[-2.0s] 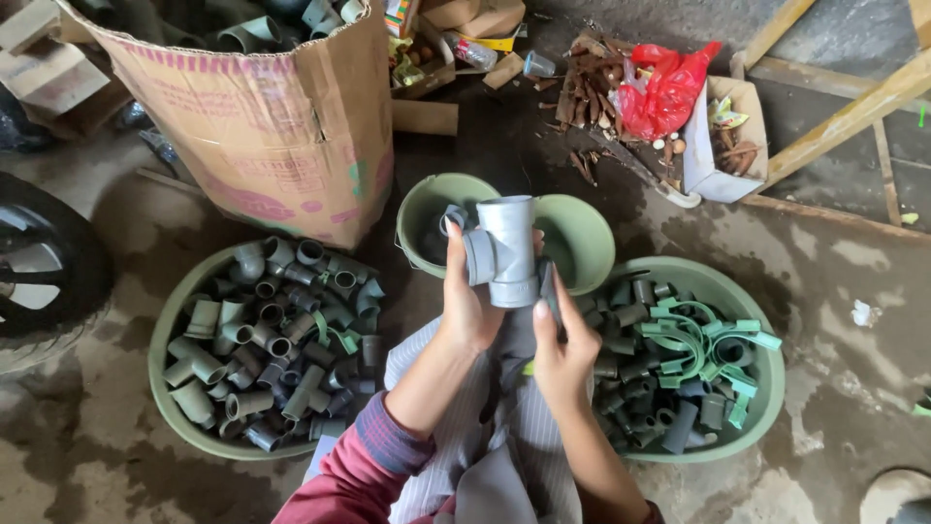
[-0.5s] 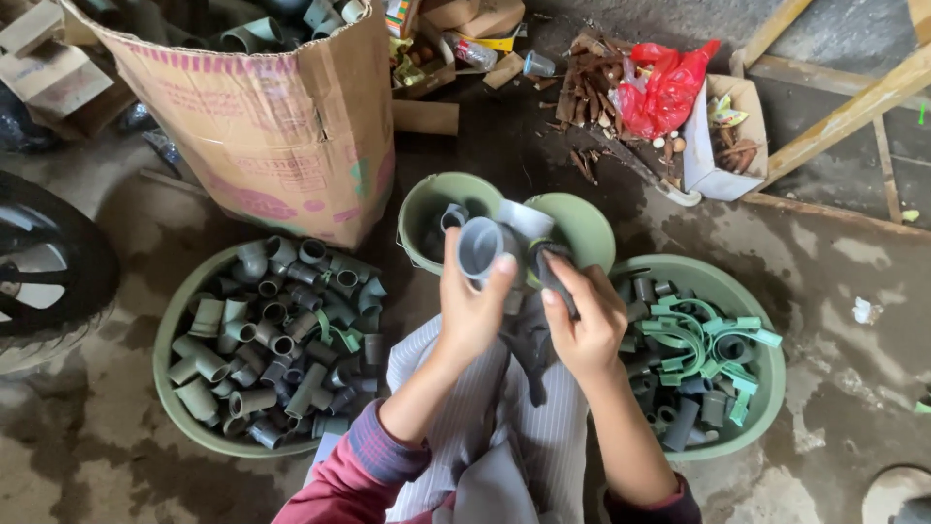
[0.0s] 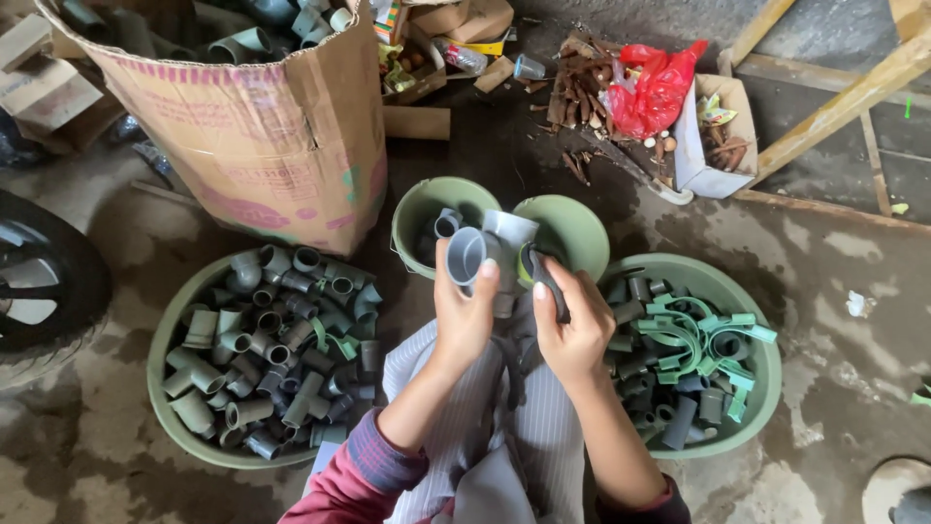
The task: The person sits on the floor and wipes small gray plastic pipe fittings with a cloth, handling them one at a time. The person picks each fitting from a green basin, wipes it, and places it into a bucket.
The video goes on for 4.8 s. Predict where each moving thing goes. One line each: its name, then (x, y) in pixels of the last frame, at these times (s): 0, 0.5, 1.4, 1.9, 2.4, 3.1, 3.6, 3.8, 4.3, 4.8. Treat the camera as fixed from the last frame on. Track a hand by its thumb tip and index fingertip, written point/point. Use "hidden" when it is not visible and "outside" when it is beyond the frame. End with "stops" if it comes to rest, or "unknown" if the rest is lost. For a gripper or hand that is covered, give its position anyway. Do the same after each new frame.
gray plastic tee pipe fitting: (492, 252) (502, 273) (501, 281) (481, 261) (503, 257) (514, 260) (505, 248) (509, 239) (508, 251) (499, 246)
dark gray and lime green cloth: (535, 291) (536, 271) (532, 285) (538, 275) (542, 254) (529, 283) (527, 303) (509, 291) (519, 296) (527, 275)
left hand: (491, 263)/(474, 244) (536, 300)/(499, 262) (529, 305)/(498, 268) (431, 238)/(492, 240) (467, 223)/(465, 218) (488, 237)/(493, 240) (473, 221)/(489, 216) (467, 230)/(469, 204) (492, 214)/(515, 218) (475, 237)/(488, 212)
right hand: (543, 282)/(542, 258) (540, 276)/(529, 246) (523, 261)/(515, 241) (559, 232)/(556, 226) (546, 246)/(556, 222) (528, 288)/(532, 271) (540, 288)/(541, 267) (501, 297)/(508, 277) (529, 291)/(528, 273) (525, 277)/(528, 262)

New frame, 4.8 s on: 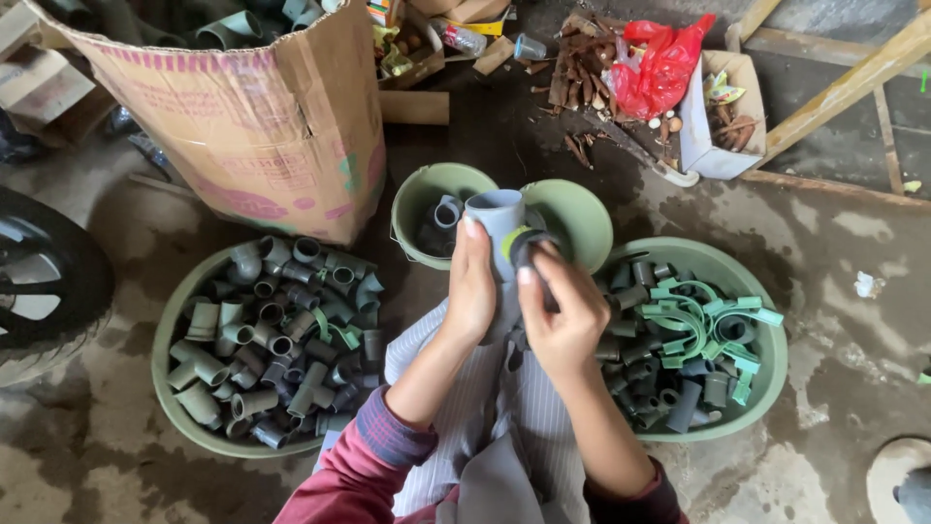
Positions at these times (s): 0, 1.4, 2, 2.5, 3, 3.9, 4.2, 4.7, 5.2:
gray plastic tee pipe fitting: (498, 233) (509, 262) (503, 257) (501, 251) (503, 231) (490, 222) (488, 221) (485, 215) (482, 227)
dark gray and lime green cloth: (525, 262) (532, 274) (532, 286) (522, 295) (507, 318) (532, 299) (519, 301) (518, 297) (524, 293)
left hand: (472, 224)/(486, 198) (480, 244)/(507, 223) (477, 232)/(485, 208) (488, 231)/(497, 201) (503, 238)/(487, 197) (491, 222)/(468, 187) (484, 219)/(466, 189) (482, 217)/(460, 192) (459, 211)/(457, 197)
right hand: (523, 264)/(527, 249) (526, 272)/(534, 259) (537, 265)/(543, 254) (530, 283)/(530, 268) (521, 282)/(521, 278) (573, 259)/(566, 252) (543, 274)/(536, 265) (533, 276)/(526, 265) (553, 252)/(548, 249)

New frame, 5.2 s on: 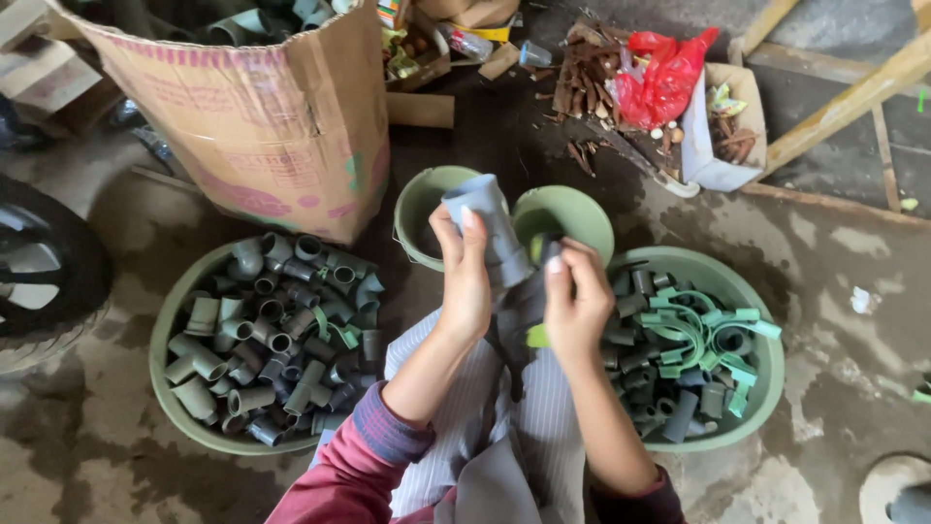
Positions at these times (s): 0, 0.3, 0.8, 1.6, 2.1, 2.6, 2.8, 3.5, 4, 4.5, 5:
gray plastic tee pipe fitting: (490, 231) (489, 231) (492, 239) (496, 232) (498, 241) (505, 241) (507, 250) (512, 256) (520, 276) (519, 277) (516, 269)
dark gray and lime green cloth: (529, 298) (517, 302) (524, 305) (521, 304) (525, 309) (521, 299) (551, 313) (535, 300) (560, 318) (537, 332) (541, 318)
left hand: (468, 215)/(466, 201) (455, 219)/(479, 204) (464, 213)/(478, 189) (500, 235)/(496, 217) (501, 222)/(493, 199) (501, 247)/(494, 210) (493, 248)/(502, 224) (519, 246)/(509, 260) (522, 259)/(527, 277) (497, 280)/(519, 223) (445, 278)/(524, 213)
right hand: (560, 259)/(554, 256) (529, 296)/(525, 286) (544, 296)/(537, 278) (543, 295)/(539, 280) (548, 294)/(543, 277) (527, 303)/(530, 293) (590, 295)/(593, 277) (541, 287)/(535, 282) (587, 261)/(572, 255) (572, 305)/(557, 283) (560, 309)/(560, 289)

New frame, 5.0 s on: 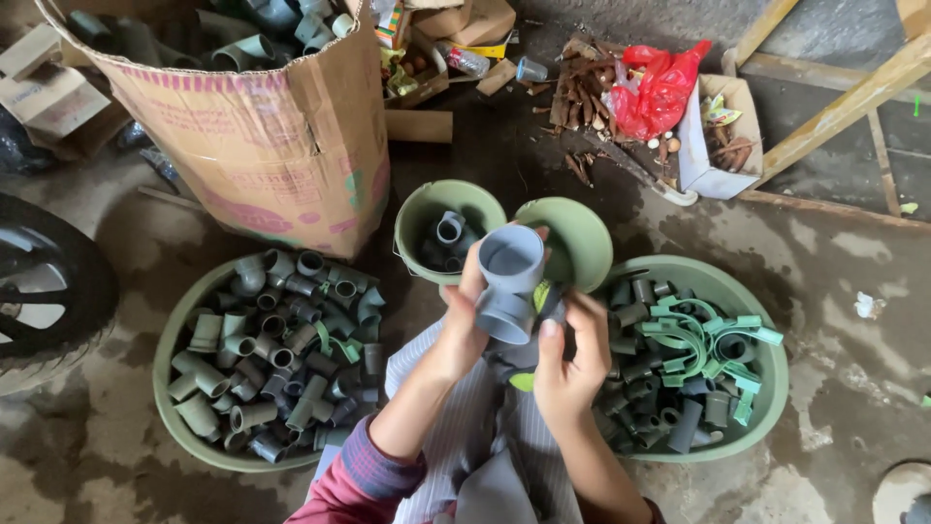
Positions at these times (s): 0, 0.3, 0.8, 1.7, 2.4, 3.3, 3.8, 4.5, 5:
gray plastic tee pipe fitting: (509, 279) (508, 288) (500, 290) (479, 246) (484, 260) (478, 249) (473, 252) (475, 249) (481, 259)
dark gray and lime green cloth: (535, 327) (530, 348) (527, 346) (521, 310) (536, 308) (506, 319) (515, 318) (504, 332) (528, 321)
left hand: (439, 290)/(516, 225) (520, 315)/(501, 237) (491, 307)/(500, 245) (476, 292)/(476, 208) (461, 294)/(480, 218) (476, 277)/(466, 209) (471, 280)/(448, 209) (484, 277)/(458, 211) (456, 281)/(465, 217)
right hand: (554, 319)/(554, 299) (547, 308)/(549, 294) (547, 288)/(541, 280) (547, 279)/(527, 279) (568, 268)/(559, 257) (524, 304)/(520, 293) (548, 281)/(544, 274) (524, 300)/(504, 293) (559, 287)/(563, 262)

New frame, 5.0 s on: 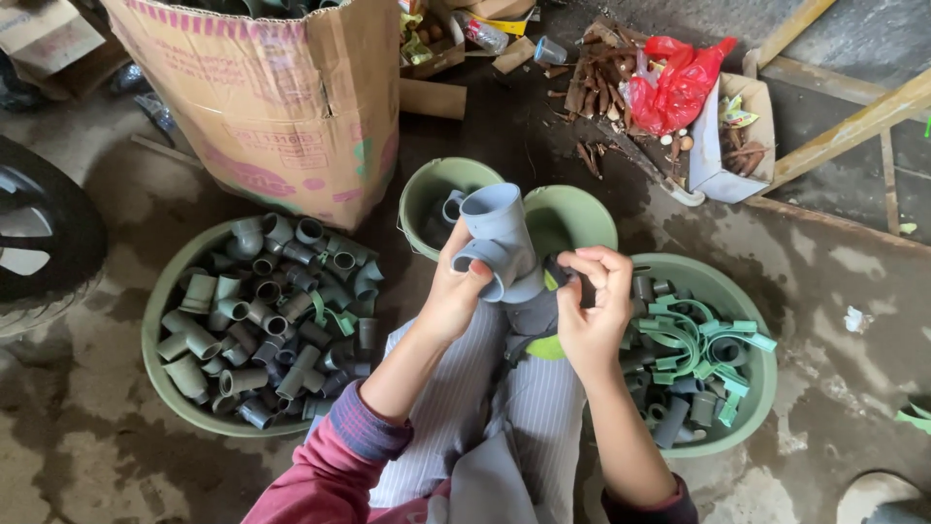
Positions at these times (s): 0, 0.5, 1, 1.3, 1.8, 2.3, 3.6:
gray plastic tee pipe fitting: (499, 243) (511, 251) (533, 266) (525, 267) (526, 268) (521, 255) (520, 274)
dark gray and lime green cloth: (540, 310) (542, 321) (573, 317) (568, 319) (556, 328) (545, 322) (548, 324)
left hand: (474, 263)/(484, 198) (463, 261)/(517, 212) (502, 282)/(521, 220) (521, 281)/(516, 218) (528, 285)/(525, 223) (527, 269)/(524, 212) (530, 269)/(528, 225)
right hand: (574, 278)/(583, 254) (571, 289)/(585, 263) (588, 297)/(626, 295) (581, 305)/(620, 297) (578, 291)/(591, 256) (562, 296)/(565, 261) (542, 289)/(577, 257)

